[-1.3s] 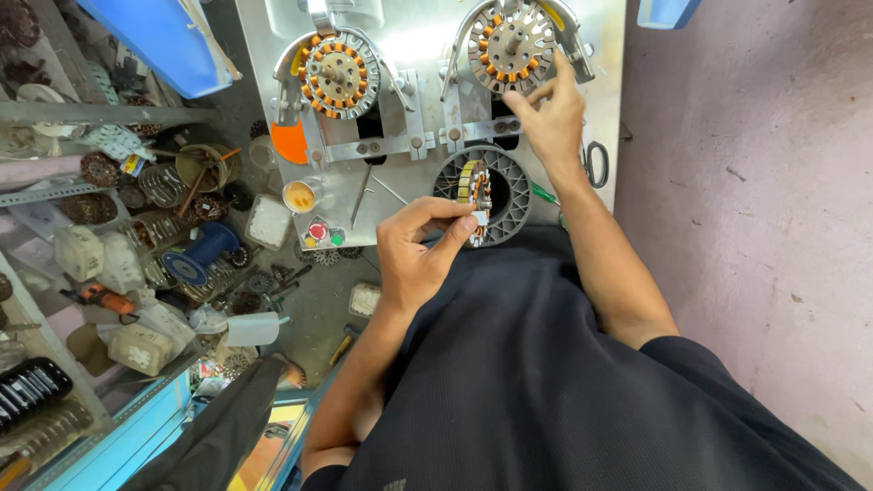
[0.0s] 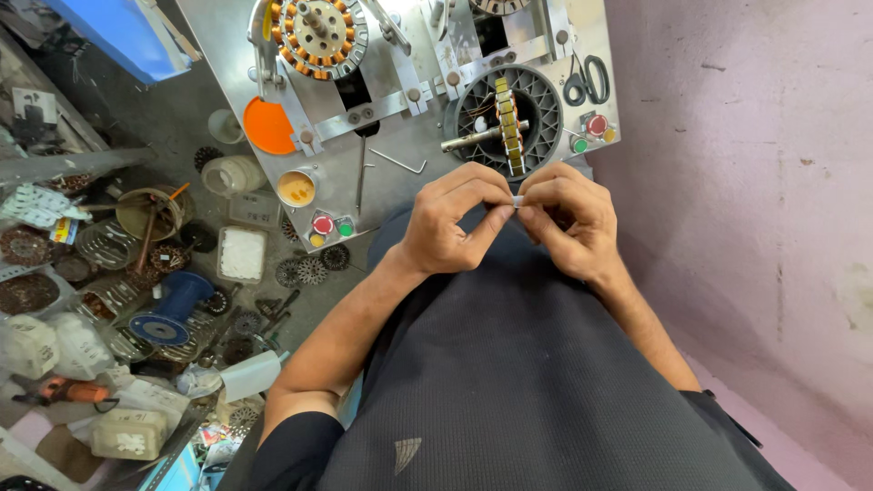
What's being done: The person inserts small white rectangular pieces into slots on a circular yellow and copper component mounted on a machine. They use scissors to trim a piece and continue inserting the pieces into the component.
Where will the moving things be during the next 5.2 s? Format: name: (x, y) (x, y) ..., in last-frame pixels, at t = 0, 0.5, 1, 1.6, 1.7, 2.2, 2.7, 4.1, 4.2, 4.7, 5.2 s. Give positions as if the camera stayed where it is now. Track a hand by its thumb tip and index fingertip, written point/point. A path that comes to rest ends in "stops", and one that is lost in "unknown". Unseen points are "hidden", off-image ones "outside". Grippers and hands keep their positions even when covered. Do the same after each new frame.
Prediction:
small white rectangular piece: (517, 200) (513, 187) (504, 206) (526, 215) (524, 222) (529, 192) (545, 168) (529, 136) (528, 135) hidden hidden
yellow-rimmed copper-wound stator with shaft: (507, 125) (507, 125) (507, 125) (507, 125) (507, 125) (507, 125) (507, 125) (516, 141) (517, 139) (516, 144) (526, 144)
left hand: (509, 206)/(506, 200) (499, 193)/(496, 183) (496, 211)/(492, 207) (513, 221)/(506, 212) (510, 220)/(505, 213) (524, 189)/(525, 180) (533, 166)/(537, 163) (506, 145)/(508, 133) (504, 143)/(508, 133) (492, 147)/(493, 137) (477, 150)/(475, 144)
right hand: (520, 207)/(525, 204) (523, 181)/(522, 182) (510, 200)/(515, 201) (533, 216)/(530, 220) (536, 217)/(533, 221) (539, 194)/(541, 187) (549, 174)/(558, 174) (538, 138)/(540, 118) (534, 133)/(537, 124) (517, 142)/(520, 138) (508, 144)/(516, 135)

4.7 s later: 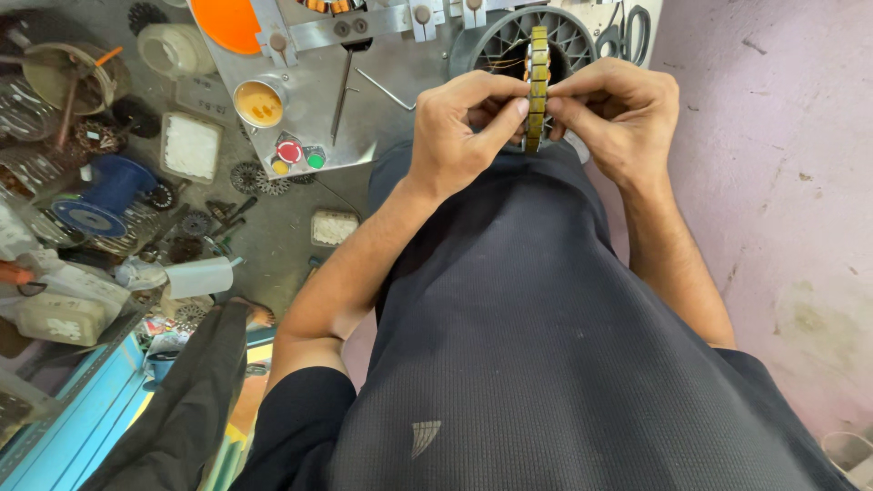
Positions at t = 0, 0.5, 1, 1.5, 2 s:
left hand: (523, 99)/(527, 86) (503, 99)/(503, 91) (498, 96)/(498, 80) (500, 97)/(501, 83) (501, 102)/(504, 90)
right hand: (550, 96)/(556, 93) (540, 97)/(553, 87) (530, 94)/(543, 86) stops

